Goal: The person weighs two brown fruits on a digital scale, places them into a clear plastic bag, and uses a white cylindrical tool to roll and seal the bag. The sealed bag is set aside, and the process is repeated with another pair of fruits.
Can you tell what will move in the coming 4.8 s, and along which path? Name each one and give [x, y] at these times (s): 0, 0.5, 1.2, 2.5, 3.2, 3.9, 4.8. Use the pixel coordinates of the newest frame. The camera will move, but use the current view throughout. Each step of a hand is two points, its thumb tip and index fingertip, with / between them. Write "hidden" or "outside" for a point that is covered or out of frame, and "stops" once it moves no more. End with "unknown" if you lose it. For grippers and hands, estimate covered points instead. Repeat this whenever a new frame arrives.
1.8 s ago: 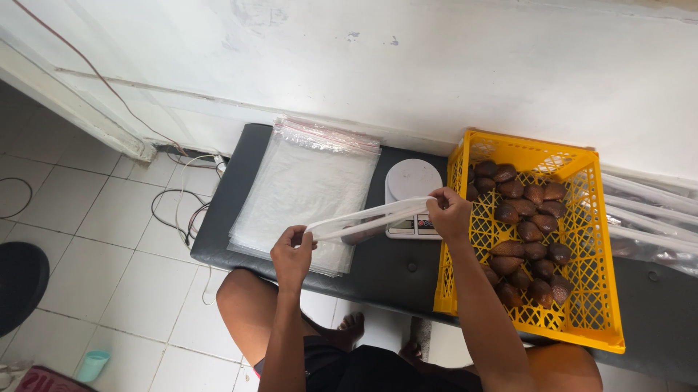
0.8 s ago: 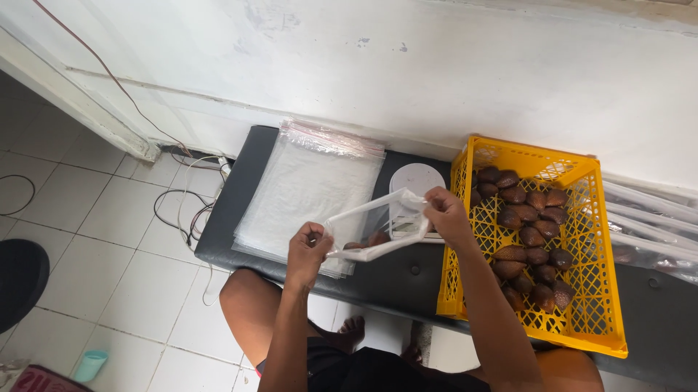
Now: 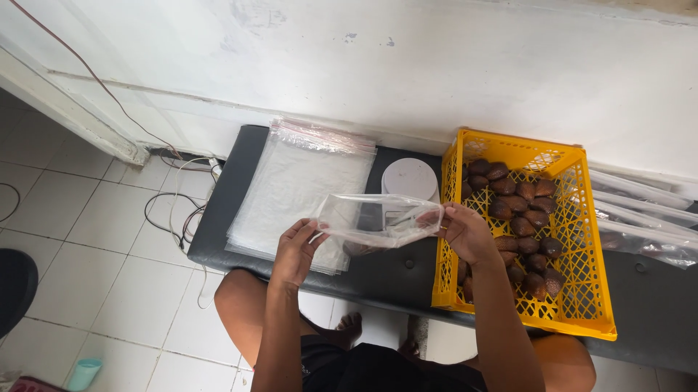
clear zip bag with two brown fruits: [377, 223] [384, 231] [386, 224] [392, 220] [400, 230] [400, 228] [408, 224]
left hand: [314, 223]/[318, 223] [335, 226]/[333, 224] [332, 223]/[338, 222] [326, 219]/[328, 215] [325, 224]/[325, 218] [352, 225]/[345, 217] [331, 213]/[338, 214]
right hand: [445, 209]/[436, 212] [426, 226]/[428, 215] [449, 215]/[444, 214] [465, 213]/[457, 216] [490, 220]/[488, 207] [456, 224]/[457, 223] [495, 216]/[479, 217]

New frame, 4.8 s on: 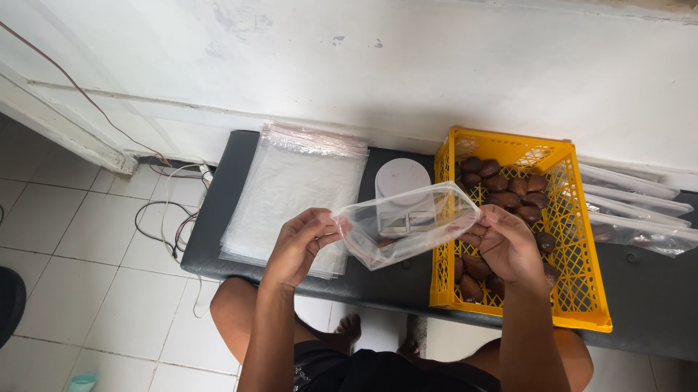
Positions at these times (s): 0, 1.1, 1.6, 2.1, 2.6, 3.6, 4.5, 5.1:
clear zip bag with two brown fruits: [404, 225] [420, 221] [407, 220] [406, 226] [402, 230] [395, 256] [393, 248] [391, 260]
left hand: [326, 218]/[332, 218] [326, 211]/[336, 208] [339, 208]/[335, 201] [314, 209]/[324, 208] [306, 221]/[314, 210] [312, 213]/[316, 215] [290, 201]/[298, 204] [302, 206]/[307, 209]
right hand: [489, 214]/[474, 216] [525, 207]/[494, 205] [480, 219]/[482, 208] [505, 213]/[496, 209] [501, 231]/[490, 226] [484, 250]/[488, 248] [477, 265]/[483, 267] [482, 259]/[479, 261]

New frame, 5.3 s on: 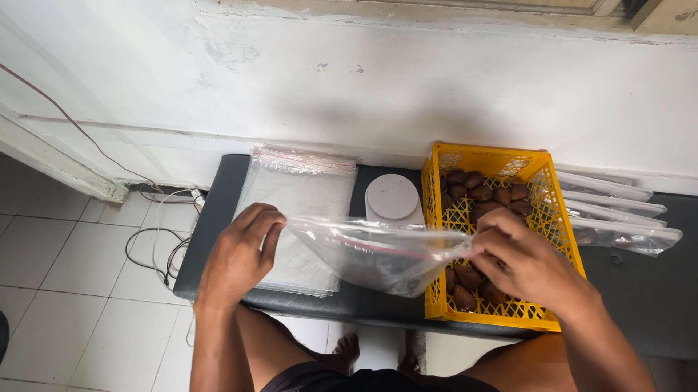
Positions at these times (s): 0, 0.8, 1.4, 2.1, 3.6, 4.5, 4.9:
clear zip bag with two brown fruits: [378, 254] [336, 239] [302, 195] [313, 228] [317, 235] stops
left hand: [275, 223]/[283, 224] [237, 199]/[244, 195] [240, 230]/[247, 228] [313, 213]/[297, 192] [322, 249]/[296, 234] [326, 293]/[332, 290] [304, 292]/[307, 291]
right hand: [467, 261]/[476, 251] [438, 184]/[426, 185] [395, 210]/[389, 214] [309, 211]/[311, 189] [339, 286]/[342, 254] [364, 288]/[364, 277] [367, 280]/[367, 282]

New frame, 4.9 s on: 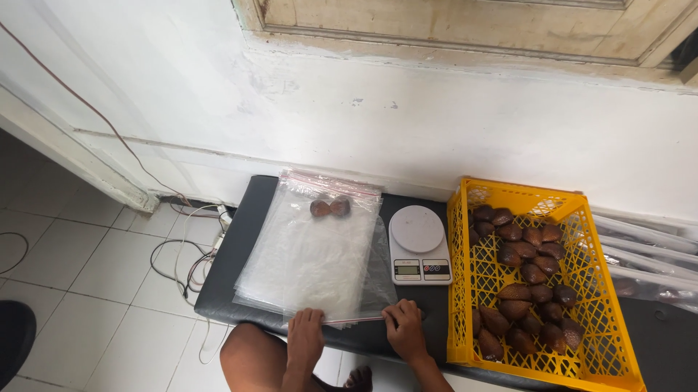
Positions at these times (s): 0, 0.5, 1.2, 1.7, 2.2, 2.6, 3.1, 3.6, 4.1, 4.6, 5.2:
left hand: [320, 320]/[323, 319] [294, 326]/[301, 316] [296, 318]/[308, 307] [298, 311]/[308, 304] [298, 319]/[308, 308] [328, 309]/[330, 295] [308, 308]/[316, 302] [307, 322]/[316, 310] [309, 308]/[314, 300] [304, 322]/[317, 303] [306, 308]/[314, 303]
right hand: [385, 313]/[385, 315] [391, 316]/[382, 310] [388, 304]/[387, 305] [390, 296]/[384, 296] [387, 306]/[381, 297] [368, 304]/[361, 292] [365, 300]/[364, 300] [381, 313]/[369, 303] [379, 293]/[371, 293] [390, 310]/[374, 297] [384, 288]/[375, 286]

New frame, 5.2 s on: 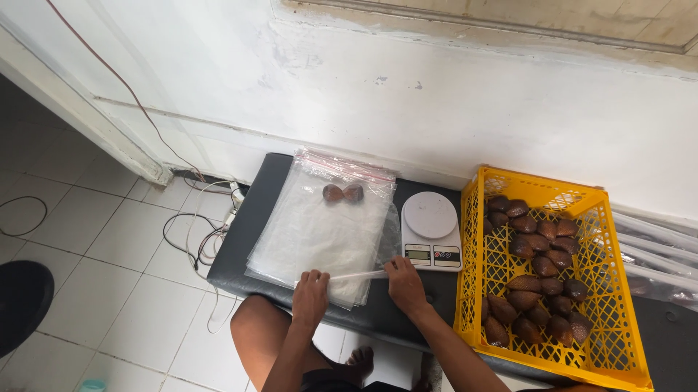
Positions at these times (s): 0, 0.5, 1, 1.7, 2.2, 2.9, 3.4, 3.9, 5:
left hand: [317, 286]/[325, 281] [318, 288]/[324, 271] [337, 299]/[324, 274] [343, 297]/[332, 272] [340, 297]/[331, 275] [319, 278]/[322, 276] [318, 278]/[318, 273] [319, 266]/[318, 264] [325, 252]/[321, 252]
right hand: [395, 272]/[386, 269] [398, 290]/[386, 271] [398, 295]/[388, 275] [389, 280]/[384, 270] [385, 289]/[383, 275] [392, 268]/[384, 266] [390, 269]/[379, 266] [381, 268]/[378, 262] [385, 249]/[377, 245]

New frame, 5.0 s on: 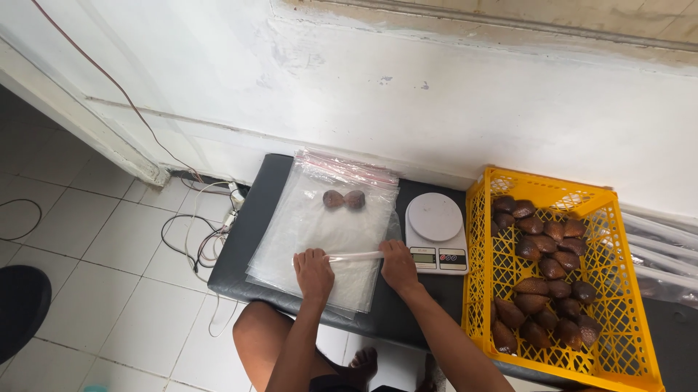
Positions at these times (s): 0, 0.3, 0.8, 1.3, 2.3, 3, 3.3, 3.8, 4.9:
left hand: [327, 257]/[322, 257] [328, 262]/[328, 256] [324, 254]/[325, 251] [322, 254]/[324, 250] [321, 256]/[321, 247] [318, 252]/[318, 246] [318, 252]/[318, 243] [340, 236]/[340, 236] [346, 273]/[330, 255]
right hand: [388, 253]/[380, 249] [387, 258]/[379, 254] [389, 251]/[381, 248] [390, 249]/[382, 246] [387, 248]/[382, 246] [387, 246]/[381, 243] [391, 241]/[382, 240] [388, 232]/[382, 228] [360, 219]/[365, 214]

